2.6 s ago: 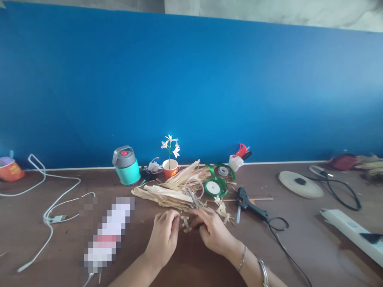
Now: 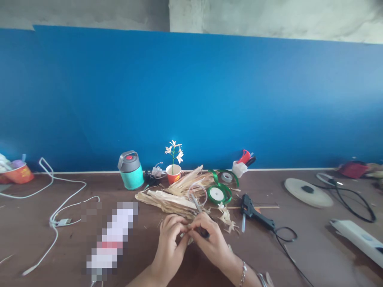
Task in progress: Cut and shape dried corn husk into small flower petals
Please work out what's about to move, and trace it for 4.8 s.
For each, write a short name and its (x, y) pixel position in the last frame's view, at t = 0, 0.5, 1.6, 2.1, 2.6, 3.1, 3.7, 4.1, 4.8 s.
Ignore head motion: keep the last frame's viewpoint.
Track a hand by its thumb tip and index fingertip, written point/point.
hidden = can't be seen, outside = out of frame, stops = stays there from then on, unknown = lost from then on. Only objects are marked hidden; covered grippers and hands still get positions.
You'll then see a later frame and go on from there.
right hand: (190, 229)/(190, 233) (192, 228)/(191, 232) (192, 230)/(190, 237) (192, 230)/(189, 235) (191, 230)/(189, 233) (190, 231)/(189, 232) (192, 227)/(189, 231) (192, 229)/(192, 234) (219, 195)/(210, 199)

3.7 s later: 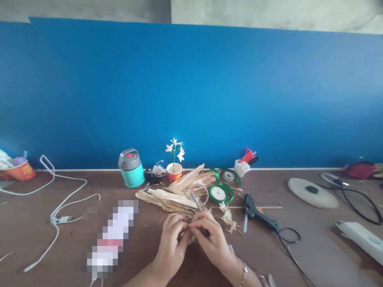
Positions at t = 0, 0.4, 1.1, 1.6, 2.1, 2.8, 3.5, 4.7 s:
black-handled scissors: (199, 206) (199, 206) (199, 206) (199, 206) (199, 206) (201, 213) (199, 230) (197, 240)
small corn husk petal: (189, 227) (189, 228) (190, 225) (179, 215) (180, 216) (184, 220) (186, 228) hidden
left hand: (190, 229)/(194, 234) (190, 231)/(191, 234) (187, 225)/(189, 230) (178, 217)/(179, 218) (178, 218)/(180, 217) (182, 223)/(183, 224) (185, 230)/(185, 234) (109, 248)/(115, 233)
right hand: (193, 227)/(190, 230) (193, 229)/(193, 234) (221, 195)/(211, 199) (281, 274)/(267, 268) (243, 249)/(236, 252) (209, 223)/(206, 217) (211, 242)/(202, 231) (203, 241)/(200, 238)

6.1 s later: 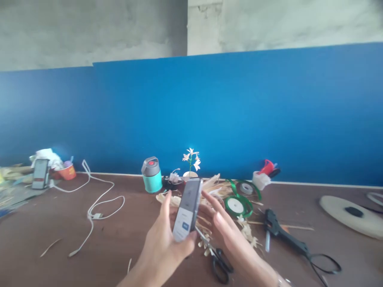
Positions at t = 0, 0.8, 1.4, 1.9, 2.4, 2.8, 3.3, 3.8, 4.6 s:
smartphone: (187, 210) (191, 186) (193, 187) (192, 188) (192, 188) (192, 188) (192, 189) (194, 191) (198, 193)
white phone charging cable: hidden (190, 227) (191, 229) (191, 231) (192, 232) (191, 232) (193, 233) (193, 234) (196, 235)
left hand: (192, 231)/(170, 193) (177, 176)/(189, 181) (178, 177)/(188, 180) (179, 177)/(192, 180) (178, 178)/(190, 180) (179, 179)/(193, 182) (176, 181)/(186, 180) (177, 179)/(187, 180) (182, 183)/(193, 183)
right hand: (213, 210)/(202, 196) (192, 227)/(190, 186) (194, 202)/(189, 191) (194, 213)/(188, 194) (200, 206)/(191, 191) (196, 217)/(189, 196) (199, 227)/(188, 191) (200, 207)/(192, 189) (208, 193)/(201, 183)

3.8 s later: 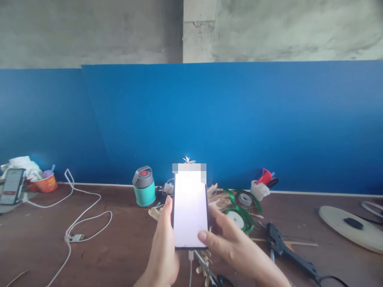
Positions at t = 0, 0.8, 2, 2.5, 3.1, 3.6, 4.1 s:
white phone charging cable: (191, 269) (195, 271) (198, 273) stops
left hand: (171, 195)/(183, 194) (178, 199)/(190, 197) (179, 200)/(192, 199) (176, 200)/(191, 198) (177, 199)/(190, 198) stops
right hand: (198, 231)/(189, 206) (207, 212)/(199, 198) (206, 210)/(200, 202) (203, 219)/(199, 202) (212, 205)/(207, 198) stops

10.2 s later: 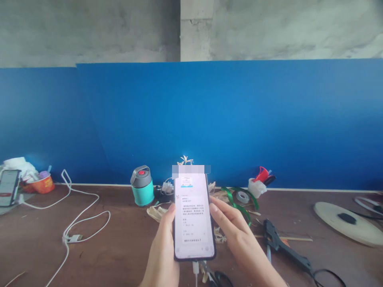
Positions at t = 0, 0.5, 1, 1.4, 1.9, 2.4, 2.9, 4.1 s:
right hand: (212, 202)/(201, 196) (212, 203)/(203, 197) (212, 204)/(202, 197) (211, 203)/(203, 196) (199, 220)/(194, 195) (202, 210)/(193, 194) (212, 204)/(207, 198) (199, 215)/(193, 195)

